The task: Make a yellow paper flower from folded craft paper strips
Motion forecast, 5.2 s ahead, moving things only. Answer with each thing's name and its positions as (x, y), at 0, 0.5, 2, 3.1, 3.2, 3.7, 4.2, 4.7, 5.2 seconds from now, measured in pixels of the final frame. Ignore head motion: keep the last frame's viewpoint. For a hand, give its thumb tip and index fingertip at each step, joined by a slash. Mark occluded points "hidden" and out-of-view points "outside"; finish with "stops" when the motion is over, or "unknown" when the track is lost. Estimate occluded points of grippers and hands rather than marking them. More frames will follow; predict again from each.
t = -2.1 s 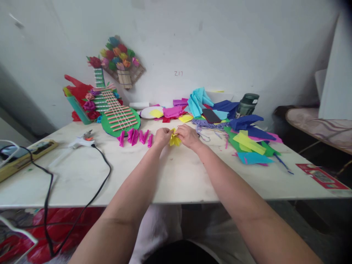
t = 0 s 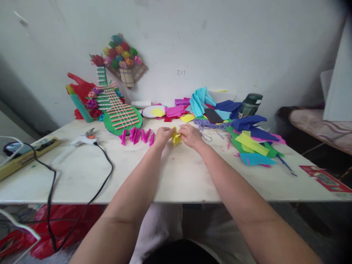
right hand: (181, 134)/(176, 135) (182, 133)/(178, 135) (183, 127)/(183, 126) (182, 132)/(181, 133) (182, 131)/(181, 131) (184, 129)/(182, 130) (183, 129)/(182, 130) (184, 132)/(180, 129) (184, 133)/(180, 134)

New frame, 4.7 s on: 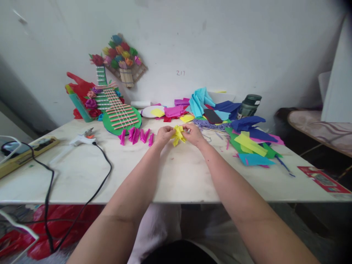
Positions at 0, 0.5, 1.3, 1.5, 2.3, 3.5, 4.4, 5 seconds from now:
right hand: (183, 132)/(180, 130) (183, 133)/(179, 134) (178, 135)/(176, 136) (178, 135)/(176, 136) (177, 135)/(174, 136) (177, 135)/(173, 136) (184, 128)/(180, 123) (183, 128)/(183, 130)

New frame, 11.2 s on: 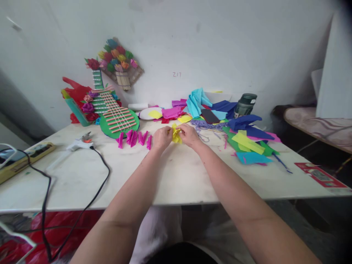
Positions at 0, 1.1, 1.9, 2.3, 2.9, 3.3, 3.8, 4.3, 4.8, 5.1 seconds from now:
right hand: (182, 133)/(175, 130) (178, 137)/(172, 139) (178, 136)/(172, 137) (178, 137)/(171, 139) (178, 136)/(172, 138) (178, 136)/(172, 137) (176, 134)/(173, 134) (176, 132)/(175, 131) (184, 124)/(181, 124) (183, 126)/(182, 127)

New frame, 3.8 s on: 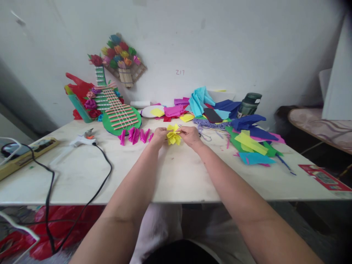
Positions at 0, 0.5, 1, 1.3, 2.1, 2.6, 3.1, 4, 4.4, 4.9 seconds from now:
left hand: (175, 131)/(172, 133) (177, 134)/(176, 128) (177, 133)/(174, 131) (176, 131)/(173, 129) (180, 133)/(177, 124) (177, 134)/(178, 130) (177, 136)/(177, 134) (177, 132)/(175, 121) (177, 133)/(178, 133) (177, 133)/(176, 135)
right hand: (178, 132)/(175, 132) (179, 131)/(177, 129) (186, 123)/(184, 122) (186, 124)/(185, 125) (184, 128)/(184, 130) (183, 128)/(182, 129) (183, 130)/(182, 131) (183, 133)/(180, 134) stops

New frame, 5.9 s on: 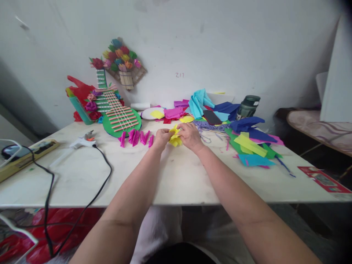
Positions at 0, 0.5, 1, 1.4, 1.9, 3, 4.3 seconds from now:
right hand: (179, 135)/(176, 136) (179, 135)/(177, 136) (177, 134)/(175, 137) (179, 134)/(177, 135) (179, 133)/(176, 133) (183, 135)/(183, 134) (184, 135)/(184, 133)

